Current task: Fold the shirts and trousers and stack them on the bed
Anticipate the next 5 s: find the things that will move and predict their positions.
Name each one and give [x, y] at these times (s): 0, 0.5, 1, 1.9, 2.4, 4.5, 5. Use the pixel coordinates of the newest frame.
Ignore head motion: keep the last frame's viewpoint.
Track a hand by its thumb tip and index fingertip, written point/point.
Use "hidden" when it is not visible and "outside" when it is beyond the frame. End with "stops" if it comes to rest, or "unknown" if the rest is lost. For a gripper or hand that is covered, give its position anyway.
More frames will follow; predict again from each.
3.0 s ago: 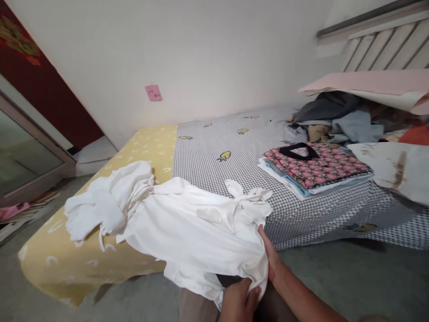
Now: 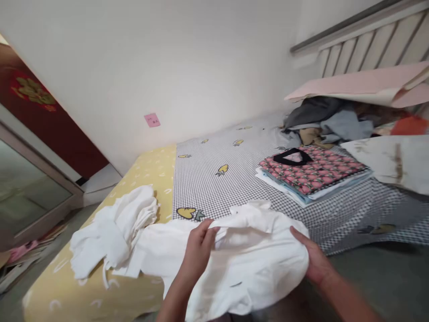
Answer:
white long-sleeved blouse with bow: [241, 259] [220, 231] [212, 191] [222, 211] [224, 217] [218, 218] [217, 217]
left hand: [213, 223]/[214, 233] [164, 183]/[165, 185] [139, 203]/[152, 200] [206, 247]/[200, 254] [204, 263]/[198, 268] [231, 263]/[242, 278] [233, 264]/[243, 284]
right hand: [281, 228]/[267, 226] [265, 157]/[262, 158] unknown

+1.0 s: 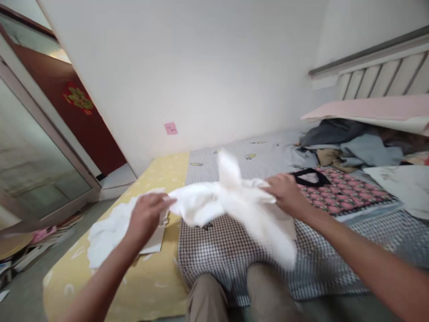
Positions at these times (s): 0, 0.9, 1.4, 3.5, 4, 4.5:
white long-sleeved blouse with bow: [225, 201] [232, 223] [233, 230] [226, 229] stops
left hand: [160, 203]/[170, 202] [213, 257]/[207, 264] [210, 274]/[204, 278] [238, 279]/[248, 298] [240, 279]/[248, 305] [241, 288]/[252, 313]

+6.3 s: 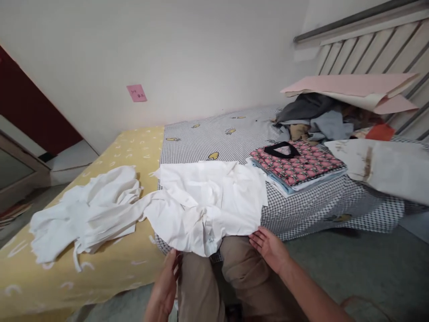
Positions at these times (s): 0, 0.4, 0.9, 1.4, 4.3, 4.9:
white long-sleeved blouse with bow: [206, 202] [213, 207] [214, 210] [216, 208] hidden [196, 189]
left hand: [172, 249]/[178, 245] [178, 247]/[179, 245] [171, 250]/[179, 247] [162, 244]/[172, 238] unknown
right hand: [253, 226]/[257, 229] [246, 228]/[250, 226] [255, 236]/[260, 235] unknown

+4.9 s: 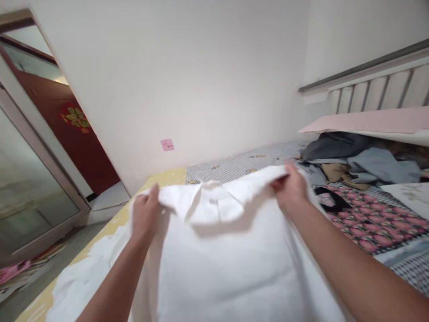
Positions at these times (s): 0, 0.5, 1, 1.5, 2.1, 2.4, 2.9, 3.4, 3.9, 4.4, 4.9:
white long-sleeved blouse with bow: [225, 255] [233, 265] [237, 277] [239, 271] [241, 265] [237, 263] [235, 262] [234, 262] [231, 257] [229, 254] [239, 254]
left hand: [164, 187]/[168, 192] [184, 268]/[189, 254] [158, 276]/[155, 263] [134, 271]/[132, 280] [184, 245]/[191, 231] [185, 256]/[181, 246] [202, 265]/[199, 250] [202, 263]/[197, 249] [201, 266]/[197, 250] [200, 267]/[196, 251] [199, 263]/[194, 248]
right hand: [276, 161]/[265, 165] [267, 230]/[261, 222] [272, 238]/[268, 232] [272, 236]/[269, 232] [270, 236]/[268, 232] [270, 234]/[266, 230] [268, 232]/[266, 228] [328, 273]/[328, 254] [312, 194]/[313, 192] [245, 230]/[235, 219] [262, 217]/[265, 208]

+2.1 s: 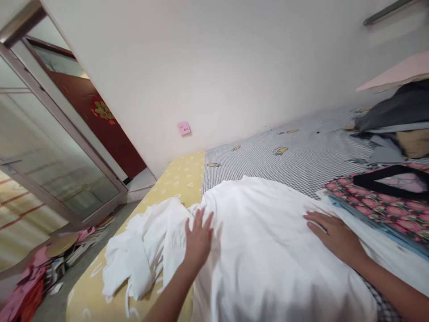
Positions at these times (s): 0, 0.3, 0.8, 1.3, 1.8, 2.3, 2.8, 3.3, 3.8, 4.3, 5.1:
white long-sleeved blouse with bow: [268, 250] [262, 248] [260, 247] [259, 247] [256, 243] [253, 238] [265, 238] [256, 244] [257, 253] [259, 258] [272, 251]
left hand: [205, 228]/[211, 214] [207, 237]/[202, 227] [225, 247]/[221, 232] [224, 245]/[219, 231] [223, 248]/[218, 232] [223, 249]/[218, 233] [221, 245]/[215, 230] [223, 244]/[219, 233] [177, 310]/[182, 306] [196, 309]/[196, 312] [246, 289]/[241, 265]
right hand: [305, 223]/[301, 218] [305, 221]/[298, 216] [303, 219]/[299, 214] [396, 274]/[396, 250] [383, 173]/[382, 170] [273, 216]/[261, 203] [293, 201]/[296, 190] [301, 257]/[292, 238] stops

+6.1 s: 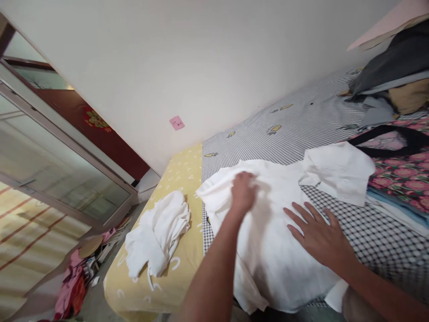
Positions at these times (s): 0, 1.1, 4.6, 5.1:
white long-sleeved blouse with bow: [271, 228] [270, 220] [282, 224] [274, 228]
left hand: [254, 183]/[250, 179] [240, 288]/[241, 292] unknown
right hand: [293, 224]/[283, 209] [299, 240]/[292, 234] [243, 170]/[237, 169] [259, 210]/[256, 205]

